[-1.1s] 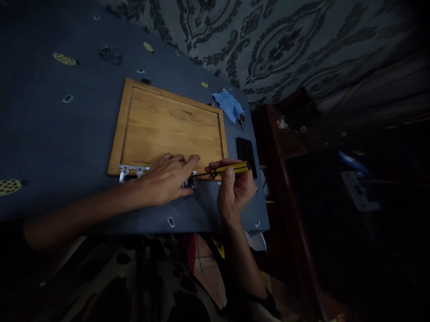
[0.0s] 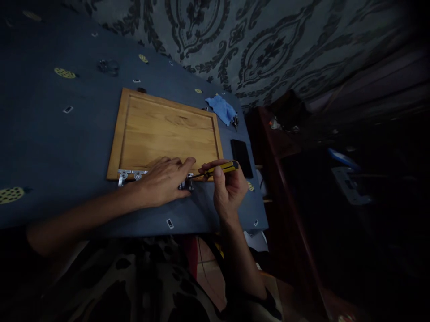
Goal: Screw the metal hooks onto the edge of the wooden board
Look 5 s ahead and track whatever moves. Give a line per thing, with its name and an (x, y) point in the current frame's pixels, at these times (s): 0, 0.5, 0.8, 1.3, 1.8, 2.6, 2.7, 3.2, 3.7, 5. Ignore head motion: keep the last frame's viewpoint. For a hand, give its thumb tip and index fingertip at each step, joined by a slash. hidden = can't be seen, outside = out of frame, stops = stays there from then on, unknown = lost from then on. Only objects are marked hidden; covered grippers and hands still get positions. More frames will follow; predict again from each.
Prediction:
yellow and black screwdriver: (219, 168) (222, 165) (217, 165) (215, 167) (216, 168) (195, 165) (194, 164) (189, 163) (184, 161) (202, 167)
left hand: (187, 191)/(192, 167) (188, 191)/(192, 167) (187, 191)/(194, 165) (168, 143)/(166, 130) (131, 123)/(128, 120) (162, 187)/(167, 161) (161, 187)/(167, 161) (161, 186)/(169, 161) (161, 186)/(166, 155) (161, 186)/(167, 151)
right hand: (214, 167)/(211, 166) (222, 162)/(216, 160) (214, 163)/(210, 161) (212, 164)/(208, 163) (213, 165)/(208, 164) (191, 163)/(186, 159) (190, 163)/(185, 159) (184, 161)/(180, 159) (178, 157)/(177, 156) (196, 140)/(191, 169)

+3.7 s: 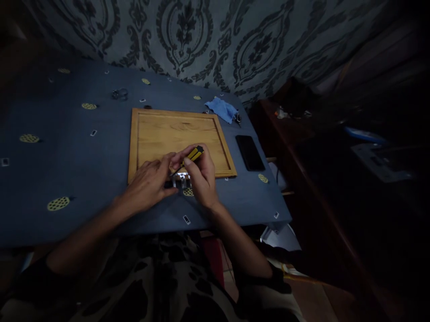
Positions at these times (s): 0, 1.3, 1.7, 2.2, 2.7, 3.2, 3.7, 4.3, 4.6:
yellow and black screwdriver: (190, 158) (205, 160) (217, 168) (209, 163) (200, 161) (197, 162) (186, 155) (191, 157) (219, 160)
right hand: (184, 155)/(183, 156) (195, 137)/(197, 164) (210, 142)/(211, 173) (198, 143)/(205, 169) (187, 142)/(196, 167) (182, 144)/(191, 168) (167, 142)/(184, 166) (171, 144)/(187, 167) (208, 136)/(217, 168)

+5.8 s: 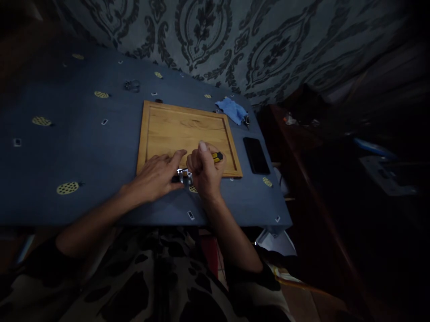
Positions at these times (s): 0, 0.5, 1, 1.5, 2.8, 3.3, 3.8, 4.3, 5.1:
yellow and black screwdriver: (211, 159) (207, 155) (209, 157) (206, 158) (202, 156) (217, 158) (219, 156) (192, 132) (181, 149)
left hand: (180, 182)/(185, 154) (180, 181)/(183, 156) (181, 181)/(185, 155) (181, 182)/(184, 156) (181, 181)/(182, 160) (180, 181)/(184, 156) (181, 184)/(186, 154) (155, 150)/(151, 136) (171, 174)/(170, 156)
right hand: (199, 139)/(203, 165) (192, 139)/(201, 163) (195, 138)/(202, 163) (190, 142)/(197, 164) (180, 146)/(192, 167) (199, 143)/(207, 167) (203, 139)/(210, 163) (186, 136)/(181, 130) (191, 144)/(185, 135)

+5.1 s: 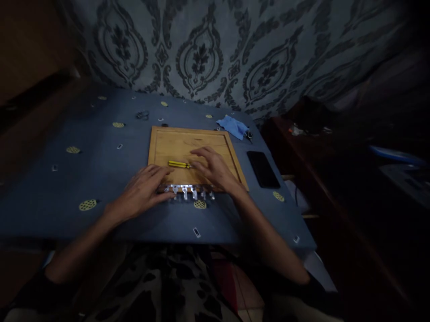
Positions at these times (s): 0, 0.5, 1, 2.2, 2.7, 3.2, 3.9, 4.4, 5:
silver metal hook: hidden (140, 116) (138, 117) (137, 141) stops
left hand: (174, 190)/(174, 173) (131, 134)/(129, 131) (139, 119)/(135, 114) (135, 137)/(134, 134) (131, 120)/(128, 116) (140, 126)/(138, 121) unknown
right hand: (193, 162)/(188, 154) (256, 171)/(253, 168) (252, 173)/(248, 170) stops

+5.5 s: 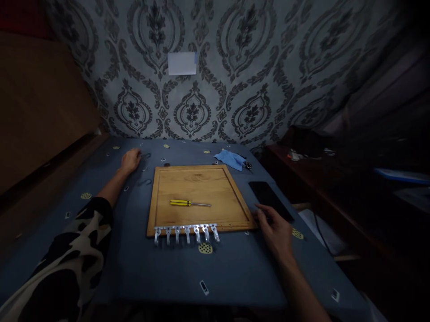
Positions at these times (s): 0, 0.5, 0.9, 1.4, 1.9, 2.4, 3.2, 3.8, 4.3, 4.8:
silver metal hook: (144, 182) (144, 182) (144, 182) (146, 182) (144, 189) (150, 198) (176, 234) (229, 235) (225, 231) (226, 230)
left hand: (145, 157)/(142, 152) (145, 173)/(143, 168) (145, 175)/(143, 170) (141, 183)/(140, 180) (145, 183)/(140, 189) (151, 190)/(145, 198) (186, 223)/(173, 231) (210, 220)/(213, 221) (216, 223)/(219, 225) (222, 244)/(216, 232)
right hand: (257, 209)/(253, 206) (257, 209)/(253, 206) (257, 209)/(253, 205) (257, 210)/(253, 205) (258, 210)/(253, 205) (255, 214)/(249, 211) (177, 249)/(172, 245) (231, 237)/(226, 243) (227, 238)/(220, 243) (227, 238)/(222, 248)

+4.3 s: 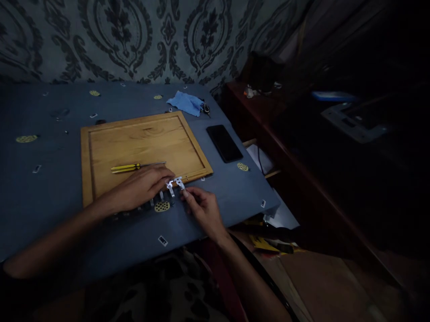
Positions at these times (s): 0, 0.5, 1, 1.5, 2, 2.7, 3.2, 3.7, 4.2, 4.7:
left hand: (169, 179)/(175, 179) (179, 196)/(173, 186) (179, 194)/(173, 185) (179, 192)/(174, 183) (179, 192)/(176, 183) (180, 190)/(176, 184) (180, 190)/(176, 183) (180, 191)/(177, 183) (180, 191)/(177, 183) (173, 196)/(170, 181)
right hand: (181, 190)/(178, 196) (182, 190)/(178, 200) (183, 188)/(182, 202) (184, 189)/(183, 202) (184, 188)/(184, 204) (184, 189)/(186, 204) (192, 186)/(184, 180) (194, 190)/(181, 172) (193, 193)/(180, 174) (192, 194)/(180, 175)

